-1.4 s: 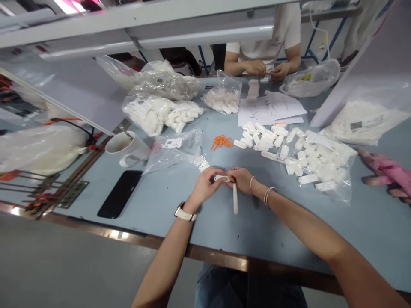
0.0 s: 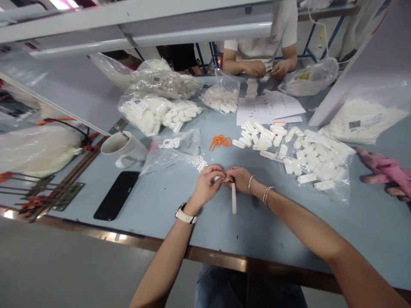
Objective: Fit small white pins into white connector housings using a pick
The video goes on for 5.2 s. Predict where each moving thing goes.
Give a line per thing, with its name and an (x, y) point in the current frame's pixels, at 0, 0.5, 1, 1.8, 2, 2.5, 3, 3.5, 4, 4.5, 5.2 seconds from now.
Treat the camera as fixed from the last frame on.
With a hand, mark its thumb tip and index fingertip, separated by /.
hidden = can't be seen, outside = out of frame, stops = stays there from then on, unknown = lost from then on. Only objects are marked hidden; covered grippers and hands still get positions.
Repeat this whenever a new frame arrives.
left hand: (223, 177)/(225, 179) (222, 178)/(224, 176) (196, 168)/(197, 170) (209, 173)/(210, 174) (221, 178)/(223, 179) (223, 178)/(225, 178) (200, 167)/(202, 168) (201, 173)/(201, 176) (199, 174)/(200, 177) (219, 178)/(219, 180) (221, 178)/(220, 176)

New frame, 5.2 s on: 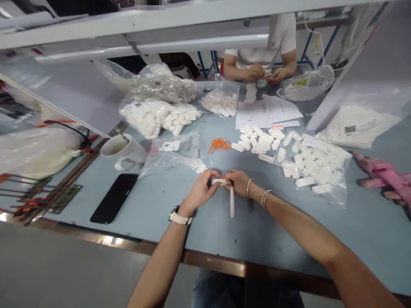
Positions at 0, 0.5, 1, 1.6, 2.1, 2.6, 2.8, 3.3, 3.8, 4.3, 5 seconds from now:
left hand: (220, 181)/(219, 179) (201, 170)/(202, 171) (200, 175)/(201, 177) (219, 182)/(221, 183) (220, 183)/(225, 179) (222, 184)/(222, 178) (220, 181)/(221, 178) (200, 171)/(202, 171) (205, 174)/(206, 177) (220, 183)/(221, 185) (220, 182)/(221, 179)

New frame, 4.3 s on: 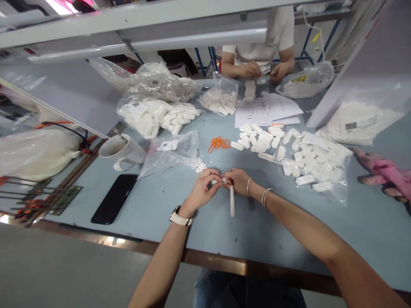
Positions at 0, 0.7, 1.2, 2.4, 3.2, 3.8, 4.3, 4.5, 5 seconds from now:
left hand: (221, 182)/(222, 184) (221, 181)/(221, 178) (198, 172)/(197, 174) (221, 182)/(223, 184) (224, 182)/(222, 173) (225, 183)/(220, 176) (201, 173)/(201, 170) (198, 172)/(200, 174) (217, 183)/(217, 182)
right hand: (223, 185)/(231, 185) (223, 184)/(231, 185) (224, 184)/(230, 187) (222, 185)/(232, 186) (227, 181)/(225, 186) (229, 179)/(221, 176) (225, 184)/(223, 182) (226, 183)/(224, 180) (227, 181)/(227, 183)

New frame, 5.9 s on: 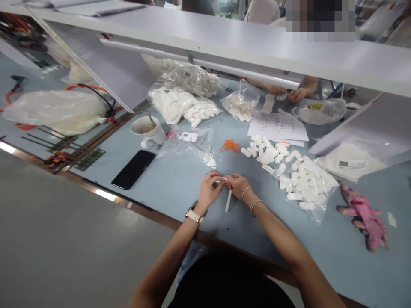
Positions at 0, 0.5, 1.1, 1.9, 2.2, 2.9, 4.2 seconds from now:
left hand: (222, 181)/(224, 181) (223, 183)/(222, 180) (209, 169)/(210, 170) (221, 181)/(222, 183) (221, 183)/(222, 183) (223, 184)/(222, 182) (213, 178)/(213, 179)

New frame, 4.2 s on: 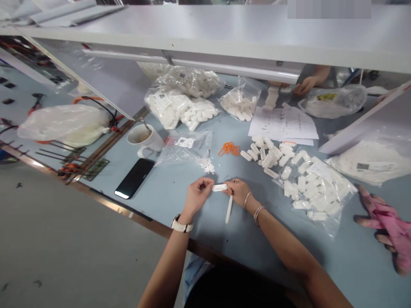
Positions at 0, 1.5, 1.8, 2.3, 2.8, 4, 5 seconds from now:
white-handled pick: (229, 208) (228, 208) (228, 207) (253, 191) (247, 190) (247, 185) (248, 191)
left hand: (212, 184)/(213, 185) (223, 190)/(222, 183) (221, 194)/(220, 187) (221, 190)/(221, 186) (221, 189)/(222, 186) (222, 189)/(222, 186) (224, 188)/(224, 184)
right hand: (224, 191)/(225, 193) (226, 190)/(225, 192) (225, 190)/(224, 191) (239, 177)/(233, 185) (233, 180)/(239, 185) (234, 178)/(237, 187) (236, 182)/(235, 188)

